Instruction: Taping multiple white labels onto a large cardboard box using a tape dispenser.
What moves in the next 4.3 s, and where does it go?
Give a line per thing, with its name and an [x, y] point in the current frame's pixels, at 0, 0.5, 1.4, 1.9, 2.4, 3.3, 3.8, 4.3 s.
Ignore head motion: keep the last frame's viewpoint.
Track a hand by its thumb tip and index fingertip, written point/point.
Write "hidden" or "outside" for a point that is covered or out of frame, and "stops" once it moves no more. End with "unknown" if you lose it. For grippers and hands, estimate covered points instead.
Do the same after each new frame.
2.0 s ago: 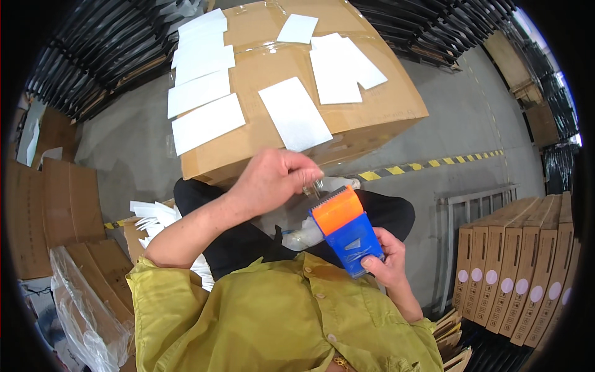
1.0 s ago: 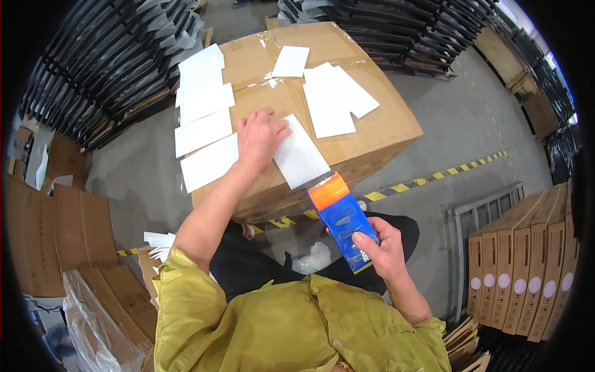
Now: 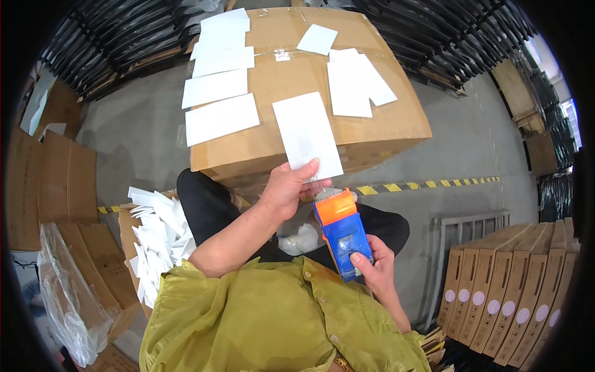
blue and orange tape dispenser: [343, 234] [343, 252] [342, 237] [341, 226] [341, 216] [340, 240] [340, 234] [343, 235]
white rectangular label: [308, 137] [293, 132] [341, 59] outside [255, 15] [257, 10] stops
white rectangular label: [317, 39] [317, 39] [317, 39] [317, 39] [317, 39] [321, 37] [342, 82] [326, 113]
left hand: [316, 159]/[317, 160] [309, 159]/[311, 159] [289, 81]/[299, 54] [247, 6]/outside [235, 21]/[235, 19] [309, 50]/[314, 45] [332, 111]/[340, 96] [320, 146]/[327, 136]
right hand: [353, 254]/[352, 240] [353, 272]/[355, 258] [354, 236]/[350, 242] [352, 232]/[349, 236] [355, 223]/[349, 228] [348, 254]/[348, 252] [348, 245]/[348, 243] [354, 245]/[353, 244]

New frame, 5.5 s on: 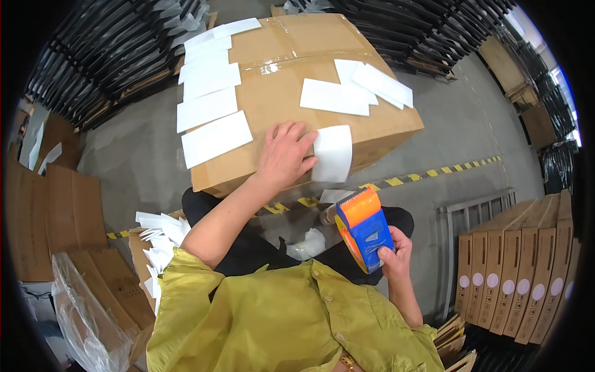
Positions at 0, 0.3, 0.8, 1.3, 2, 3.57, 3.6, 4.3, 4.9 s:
blue and orange tape dispenser: [364, 230] [366, 228] [369, 231] [351, 236] [332, 237] [337, 240] [338, 240] [338, 232] [339, 226]
white rectangular label: [332, 153] [336, 156] [297, 150] [297, 149] [297, 149] [286, 141] [289, 141] [259, 28] [250, 39]
left hand: [312, 159]/[314, 133] [316, 158]/[333, 149] [277, 133]/[269, 118] [333, 198]/[330, 200] [292, 133]/[288, 132] [299, 161]/[302, 161] [302, 163]/[305, 162] [239, 48]/[237, 35] [240, 52]/[232, 46]
right hand: [380, 250]/[376, 230] [381, 247]/[376, 230] [387, 253]/[381, 232] [365, 261]/[365, 235] [345, 258]/[343, 240] [350, 255]/[348, 243] [353, 253]/[349, 243] [347, 232]/[342, 236] [347, 227]/[342, 232]

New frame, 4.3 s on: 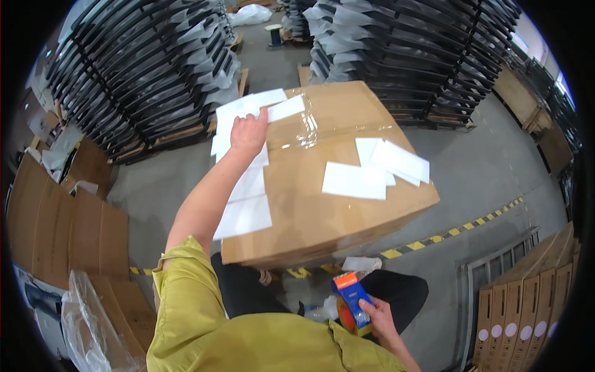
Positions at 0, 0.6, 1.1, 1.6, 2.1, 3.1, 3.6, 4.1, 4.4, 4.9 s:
blue and orange tape dispenser: [353, 302] [355, 296] [355, 301] [372, 305] [374, 311] [361, 312] [358, 303] [349, 288] [352, 288] [360, 296]
white rectangular label: [283, 109] [274, 116] stops
white rectangular label: [354, 180] [354, 180] [357, 186] [347, 205] [336, 215] [335, 218] [335, 218] [336, 216] [334, 213] [338, 219]
left hand: [265, 126]/[263, 112] [268, 126]/[260, 118] [361, 215]/[361, 195] [365, 237]/[357, 215] [337, 243]/[337, 221] [353, 281]/[350, 282] [337, 207]/[334, 203] [327, 191]/[329, 184] [306, 187]/[307, 178] [336, 205]/[337, 200]
right hand: [361, 302]/[357, 305] [362, 297]/[358, 301] [361, 304]/[359, 307] [382, 323]/[380, 307] [383, 332]/[383, 312] [370, 334]/[374, 313] [366, 321]/[368, 308] [355, 298]/[355, 293] [359, 297]/[358, 292] [378, 301]/[370, 297]

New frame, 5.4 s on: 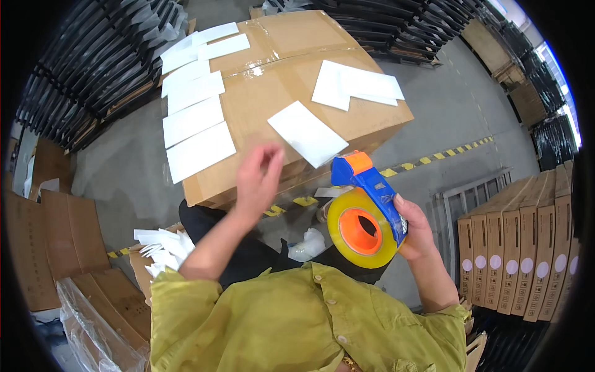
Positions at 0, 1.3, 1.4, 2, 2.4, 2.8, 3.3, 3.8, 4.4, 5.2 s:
blue and orange tape dispenser: [366, 208] [368, 219] [384, 216] [410, 216] [407, 233] [404, 244] [361, 189] [362, 168] [347, 199] [341, 203]
white rectangular label: [308, 134] [325, 153] [317, 154] [297, 116] [297, 116] [297, 116] [297, 116] [297, 121] [302, 130] [301, 136]
left hand: [283, 158]/[281, 147] [280, 180]/[285, 183] [270, 178]/[272, 182] [286, 142]/[289, 161] [354, 176]/[358, 209] [349, 163]/[347, 163] [289, 91]/[289, 87] [288, 98]/[286, 97] [295, 101]/[293, 100] [280, 97]/[276, 84]
right hand: [400, 198]/[376, 196] [404, 202]/[375, 198] [420, 197]/[393, 195] [447, 206]/[426, 202] [445, 224]/[423, 219] [429, 250]/[414, 243] [382, 196]/[371, 190] [379, 168]/[370, 168] [363, 209]/[355, 203] [355, 205]/[346, 204]

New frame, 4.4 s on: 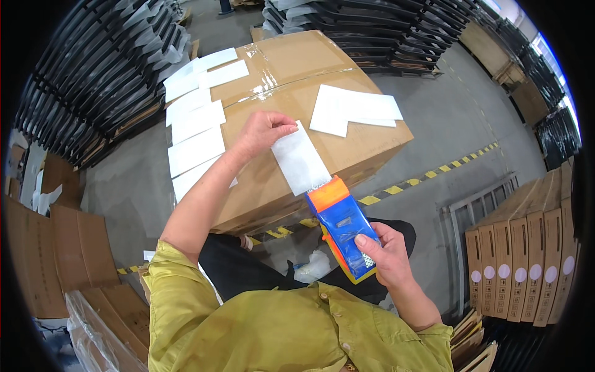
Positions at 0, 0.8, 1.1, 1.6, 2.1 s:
blue and orange tape dispenser: [344, 228] [339, 231] [341, 237] [344, 259] [352, 263]
white rectangular label: [300, 159] [300, 165] [300, 165] [286, 145] [406, 254]
left hand: [294, 130]/[291, 128] [279, 126]/[274, 113] [283, 190]/[303, 205] [298, 172]/[302, 175] [347, 227]/[358, 218]
right hand: [359, 237]/[353, 231] [352, 233]/[345, 231] [355, 242]/[348, 242] [358, 273]/[355, 262] [362, 245]/[358, 242]

